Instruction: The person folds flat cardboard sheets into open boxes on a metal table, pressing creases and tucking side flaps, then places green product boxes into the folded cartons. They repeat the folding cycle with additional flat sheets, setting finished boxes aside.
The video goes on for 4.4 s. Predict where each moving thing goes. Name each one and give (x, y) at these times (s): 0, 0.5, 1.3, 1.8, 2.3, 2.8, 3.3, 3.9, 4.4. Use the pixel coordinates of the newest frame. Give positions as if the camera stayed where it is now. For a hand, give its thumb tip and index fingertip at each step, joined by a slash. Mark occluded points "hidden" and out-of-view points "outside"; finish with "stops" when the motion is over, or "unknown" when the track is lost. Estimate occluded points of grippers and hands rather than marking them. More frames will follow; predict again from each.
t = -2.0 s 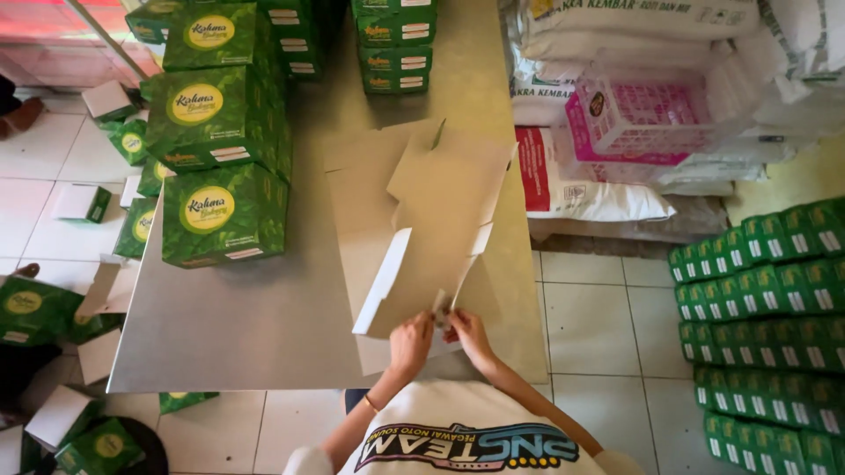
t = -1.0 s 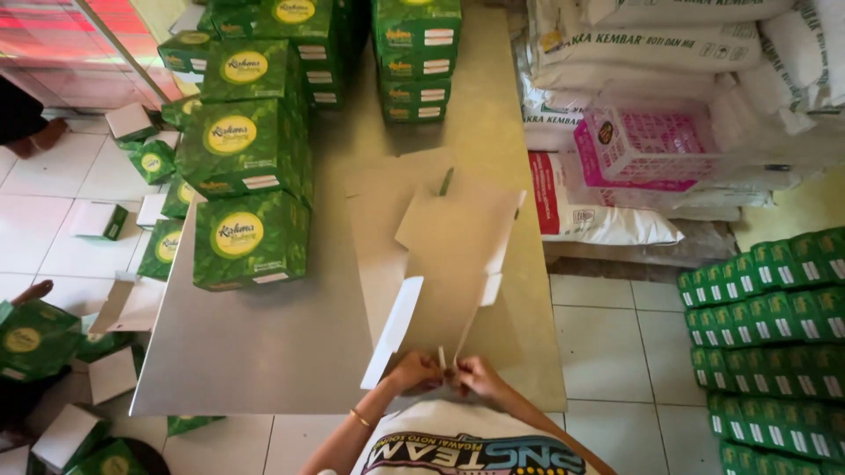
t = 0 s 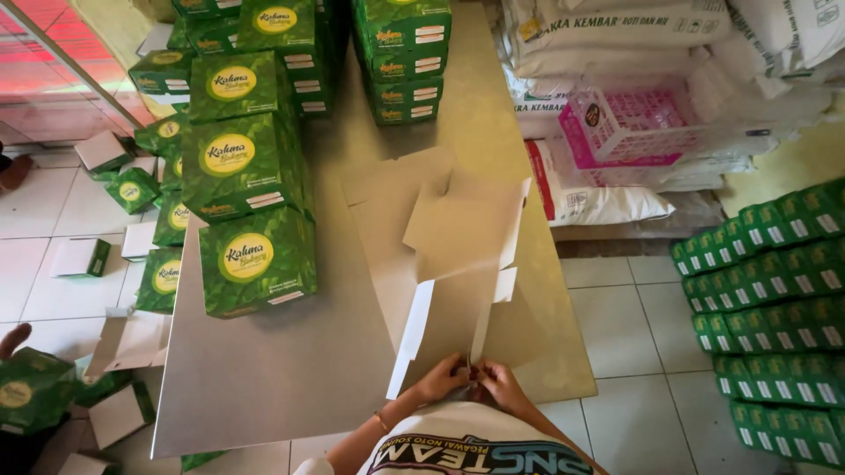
green Kaluna Bakery folding box: (459, 274) (466, 269) (433, 263) (446, 250) (462, 249) (464, 254) (490, 268) (473, 266) (469, 267)
left hand: (470, 375)/(472, 362) (448, 347)/(436, 308) (428, 341)/(422, 330) (411, 336)/(416, 335) (428, 347)/(427, 355) (444, 361)/(442, 365) (445, 351)/(448, 359) (433, 355)/(434, 364) (434, 351)/(429, 356)
right hand: (476, 367)/(473, 372) (470, 369)/(472, 358) (476, 344)/(489, 325) (475, 340)/(477, 341) (461, 359)/(463, 353) (461, 367)/(460, 358) (461, 363)/(459, 354) (457, 364)/(455, 356) (443, 353)/(441, 353)

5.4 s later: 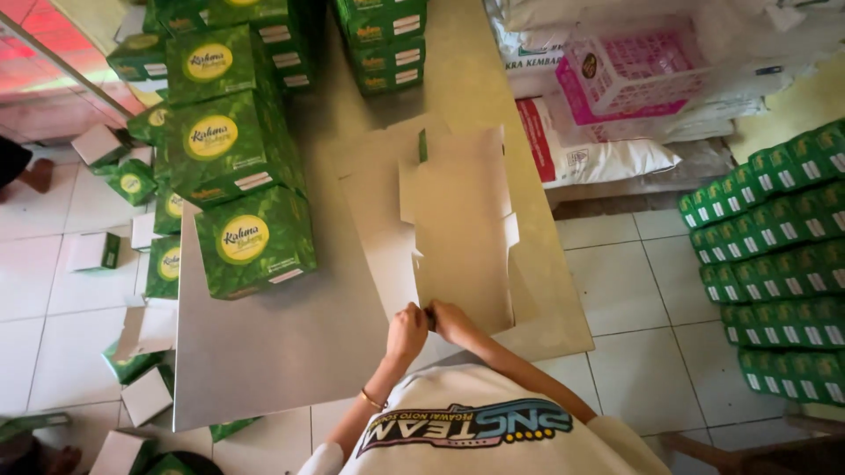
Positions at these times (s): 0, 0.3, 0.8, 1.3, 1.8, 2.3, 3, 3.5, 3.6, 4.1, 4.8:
green Kaluna Bakery folding box: (459, 231) (461, 226) (465, 230) (462, 237) (455, 247) (450, 253) (470, 280) (465, 277) (465, 273) (460, 279) (459, 261)
left hand: (421, 313)/(419, 318) (428, 313)/(425, 318) (435, 319)/(431, 308) (433, 303)/(417, 276) (406, 284)/(400, 294) (411, 283)/(408, 292) (415, 290)/(416, 293) (412, 290)/(399, 295) (410, 290)/(401, 296) (408, 292)/(403, 293) (409, 283)/(404, 283)
right hand: (429, 320)/(433, 317) (433, 309)/(434, 307) (417, 276)/(436, 245) (409, 257)/(426, 236) (438, 251)/(435, 243) (422, 290)/(426, 284) (425, 302)/(422, 294) (427, 292)/(423, 289) (426, 289)/(422, 288) (427, 293)/(424, 290) (428, 289)/(430, 282)

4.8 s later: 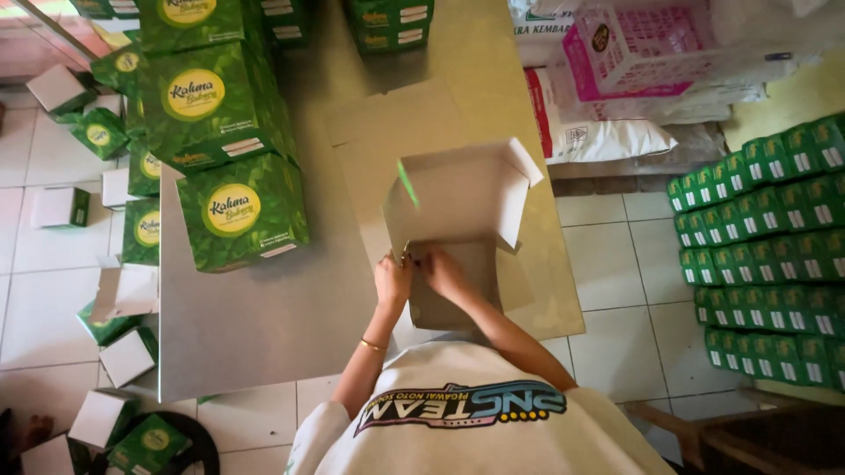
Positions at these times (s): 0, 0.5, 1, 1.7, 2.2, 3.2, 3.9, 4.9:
green Kaluna Bakery folding box: (458, 235) (443, 229) (394, 233) (382, 258) (403, 251) (433, 223) (441, 236) (443, 242)
left hand: (406, 255)/(401, 255) (417, 283)/(394, 304) (455, 265)/(436, 253) (409, 248)/(410, 241) (441, 283)/(444, 279) (458, 283)/(458, 265) (454, 295)/(462, 272) (469, 305)/(467, 284)
right hand: (426, 262)/(428, 255) (488, 261)/(512, 236) (451, 301)/(453, 274) (473, 285)/(470, 283) (457, 283)/(457, 281) (467, 270)/(465, 279) (475, 282)/(469, 282) (467, 276)/(463, 275)

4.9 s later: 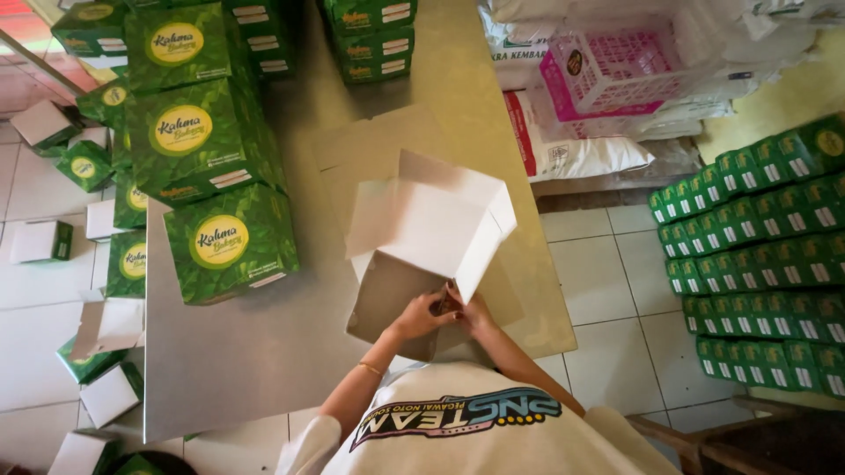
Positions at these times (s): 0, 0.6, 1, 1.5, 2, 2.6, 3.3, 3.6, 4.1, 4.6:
green Kaluna Bakery folding box: (425, 251) (423, 250) (425, 233) (413, 255) (410, 258) (410, 275) (394, 301) (388, 297) (399, 286) (403, 267)
left hand: (453, 312)/(450, 291) (451, 305)/(446, 304) (436, 278)/(432, 276) (428, 265)/(428, 254) (441, 288)/(446, 285) (455, 293)/(454, 283) (438, 302)/(441, 286) (433, 302)/(435, 288) (452, 295)/(454, 285) (437, 279)/(437, 254)
right hand: (451, 284)/(447, 283) (485, 231)/(508, 203) (473, 239)/(499, 195) (464, 288)/(472, 259) (467, 283)/(473, 272) (475, 285)/(475, 276) (471, 295)/(466, 290) (464, 293)/(462, 289) (471, 289)/(469, 285) (453, 271)/(463, 250)

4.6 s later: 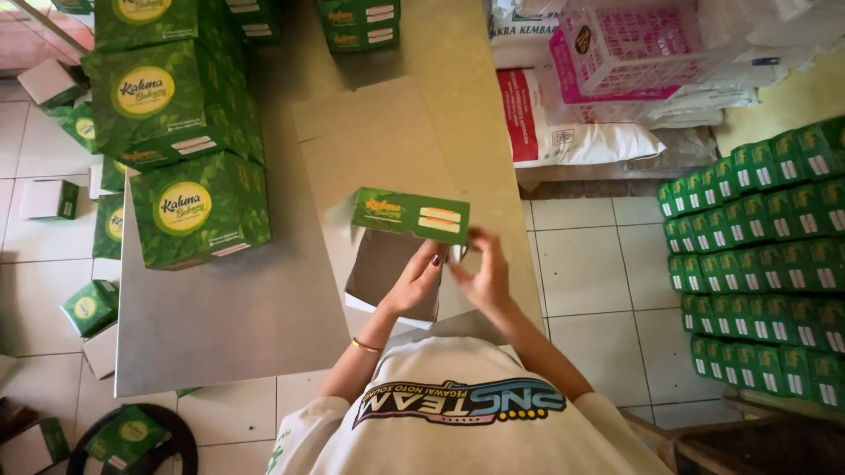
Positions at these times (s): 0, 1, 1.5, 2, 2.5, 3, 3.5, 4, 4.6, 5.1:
green Kaluna Bakery folding box: (403, 248) (439, 256) (463, 274) (457, 268) (454, 264) (436, 254) (428, 254) (423, 271) (425, 270) (402, 202)
left hand: (438, 262)/(439, 236) (399, 282)/(396, 275) (411, 272)/(409, 261) (418, 261)/(399, 249) (404, 257)/(403, 255) (388, 253)/(370, 238) (345, 258)/(379, 246) (387, 265)/(359, 252) (397, 264)/(370, 257) (342, 269)/(342, 268)
right hand: (454, 254)/(466, 233) (428, 283)/(432, 278) (420, 289)/(417, 280) (423, 260)/(423, 251) (418, 249)/(417, 237) (482, 315)/(494, 298) (486, 253)/(486, 226) (480, 261)/(470, 242) (470, 272)/(483, 251) (494, 234)/(504, 190)

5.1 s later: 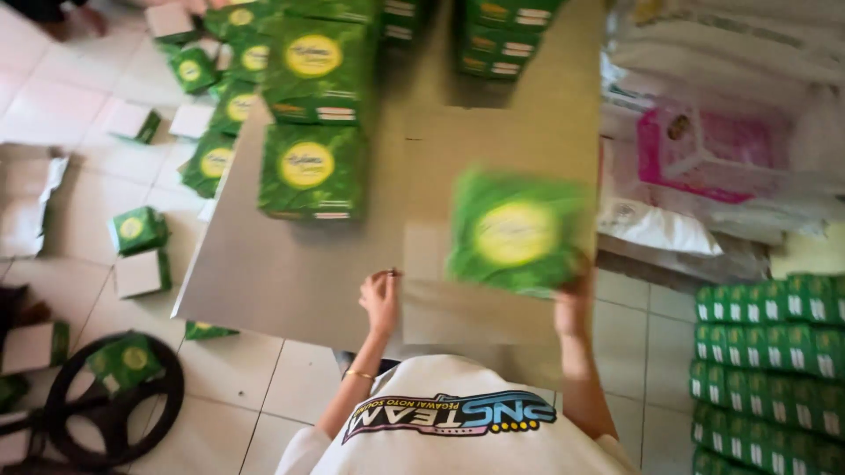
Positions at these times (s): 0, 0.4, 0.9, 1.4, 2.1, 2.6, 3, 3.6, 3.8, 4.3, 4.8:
green Kaluna Bakery folding box: (518, 232) (383, 178) (353, 158) stops
flat cardboard box blank: (442, 185) (442, 185) (442, 185) (519, 234) (491, 226) (507, 249) (516, 248) (517, 238) (527, 238) (550, 253) (510, 278)
left hand: (393, 279)/(392, 279) (264, 292)/(242, 283) (273, 298)/(246, 287) (387, 334)/(396, 319) (442, 294)/(445, 292) (420, 290)/(440, 294) (449, 304)/(439, 285) (474, 320)/(473, 315) (489, 303)/(490, 274) (524, 300)/(536, 284) (471, 345)/(471, 340)
right hand: (561, 292)/(577, 255) (450, 229)/(462, 196) (406, 264)/(447, 223) (461, 309)/(487, 291) (468, 308)/(470, 293) (488, 319)/(486, 302) (467, 319)/(485, 290) (507, 307)/(506, 300) (541, 309)/(538, 300) (566, 314)/(566, 304) (503, 355)/(502, 352)

